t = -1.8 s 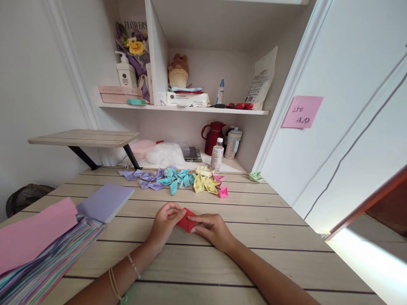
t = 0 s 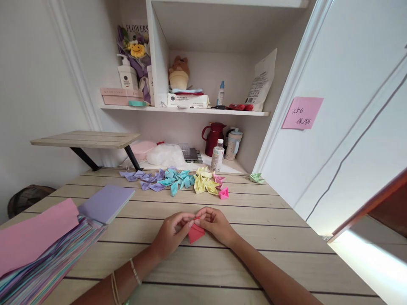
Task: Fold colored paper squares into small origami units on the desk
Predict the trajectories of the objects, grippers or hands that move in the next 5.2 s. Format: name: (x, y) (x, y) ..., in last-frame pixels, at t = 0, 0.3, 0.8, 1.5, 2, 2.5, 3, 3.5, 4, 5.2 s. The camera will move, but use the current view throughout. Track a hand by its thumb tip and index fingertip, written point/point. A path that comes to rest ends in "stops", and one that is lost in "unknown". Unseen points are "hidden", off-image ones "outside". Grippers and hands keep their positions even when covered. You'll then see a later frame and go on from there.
red origami paper: (196, 231) (193, 220) (194, 212) (196, 215) (194, 213) (191, 223) (194, 221) (194, 225) (197, 223) (192, 222)
left hand: (193, 224)/(196, 217) (198, 238)/(197, 231) (192, 221)/(191, 220) (189, 216)/(191, 216) (191, 218)/(192, 217) (191, 218)/(189, 223) (193, 223)/(191, 222) (193, 220)/(196, 224) (199, 237)/(201, 224) (190, 221)/(193, 216)
right hand: (197, 223)/(195, 218) (200, 218)/(199, 215) (197, 220)/(195, 221) (199, 221)/(199, 216) (201, 214)/(200, 212) (197, 223)/(196, 211) (198, 222)/(195, 212) (197, 226)/(191, 216) (200, 225)/(194, 212) (196, 225)/(194, 219)

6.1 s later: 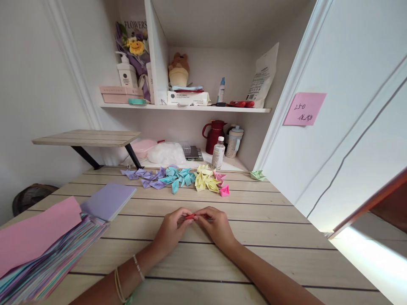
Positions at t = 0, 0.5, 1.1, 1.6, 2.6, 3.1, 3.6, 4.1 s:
left hand: (192, 219)/(195, 218) (191, 219)/(194, 217) (188, 227)/(196, 218) (189, 227)/(197, 220) (184, 224)/(190, 207) (186, 225)/(192, 209) (195, 222)/(194, 213) (196, 227)/(197, 222)
right hand: (196, 218)/(194, 216) (198, 221)/(192, 221) (196, 228)/(190, 228) (194, 228)/(190, 228) (196, 226)/(191, 227) (198, 223)/(195, 225) (201, 214)/(201, 214) (195, 223)/(193, 222)

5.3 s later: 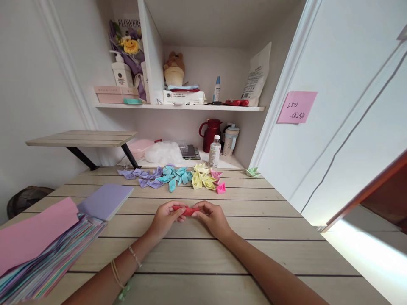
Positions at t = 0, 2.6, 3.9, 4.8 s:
red origami paper: (186, 210) (244, 178) stops
pink origami paper: (36, 231) (176, 205) (179, 197) (181, 197)
left hand: (186, 209)/(185, 206) (176, 206)/(163, 186) (172, 200)/(162, 196) (181, 208)/(172, 191)
right hand: (194, 214)/(194, 211) (201, 204)/(195, 203) (195, 203)/(198, 197) (193, 208)/(193, 196)

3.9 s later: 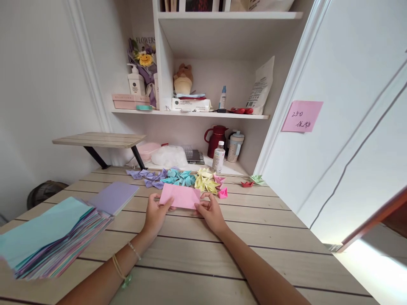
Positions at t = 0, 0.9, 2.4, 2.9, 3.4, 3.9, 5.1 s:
pink origami paper: (181, 197) (182, 197) (183, 199) (187, 206) (189, 211) (189, 213) (191, 217)
left hand: (174, 200)/(165, 196) (182, 208)/(175, 192) (179, 205)/(176, 194) (188, 213)/(190, 212) (187, 213)/(183, 213) (186, 215)/(186, 214) (185, 213)/(184, 220)
right hand: (196, 205)/(199, 200) (193, 209)/(195, 198) (191, 213)/(192, 213) (190, 213)/(193, 200) (193, 211)/(190, 210) (195, 211)/(189, 211) (194, 212)/(192, 208)

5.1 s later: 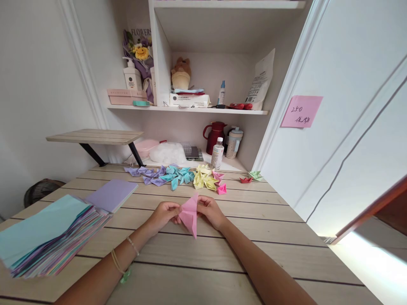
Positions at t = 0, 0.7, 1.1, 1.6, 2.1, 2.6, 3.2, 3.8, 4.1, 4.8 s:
pink origami paper: (189, 213) (191, 214) (192, 211) (189, 223) (184, 214) (190, 212) (182, 207) (185, 206) (180, 205) (186, 206)
left hand: (184, 209)/(183, 216) (187, 213)/(186, 214) (186, 212)/(185, 214) (187, 213)/(186, 211) (181, 203)/(180, 200) (185, 210)/(185, 211) (184, 213)/(183, 201) (184, 207)/(185, 206) (184, 206)/(185, 201) (183, 211)/(185, 195)
right hand: (193, 208)/(191, 204) (191, 211)/(190, 204) (191, 215)/(189, 207) (190, 220)/(189, 213) (190, 213)/(193, 209) (192, 205)/(197, 203) (188, 211)/(186, 202) (191, 205)/(185, 201) (186, 212)/(181, 207) (194, 211)/(186, 199)

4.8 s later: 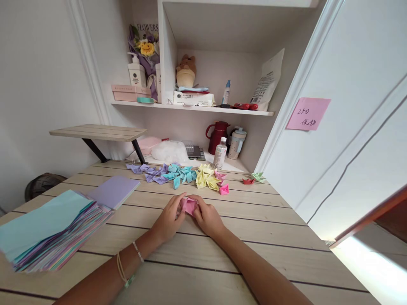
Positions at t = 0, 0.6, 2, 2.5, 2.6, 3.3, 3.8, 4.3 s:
left hand: (186, 210)/(188, 194) (187, 206)/(188, 200) (187, 209)/(187, 200) (187, 207)/(189, 201) (188, 209)/(188, 201) (189, 210)/(188, 212) (186, 206)/(190, 205) (190, 210)/(194, 217)
right hand: (197, 210)/(189, 198) (195, 207)/(193, 202) (193, 206)/(187, 202) (190, 210)/(188, 201) (189, 213)/(188, 200) (190, 209)/(186, 210) (192, 205)/(190, 214) (194, 211)/(190, 207)

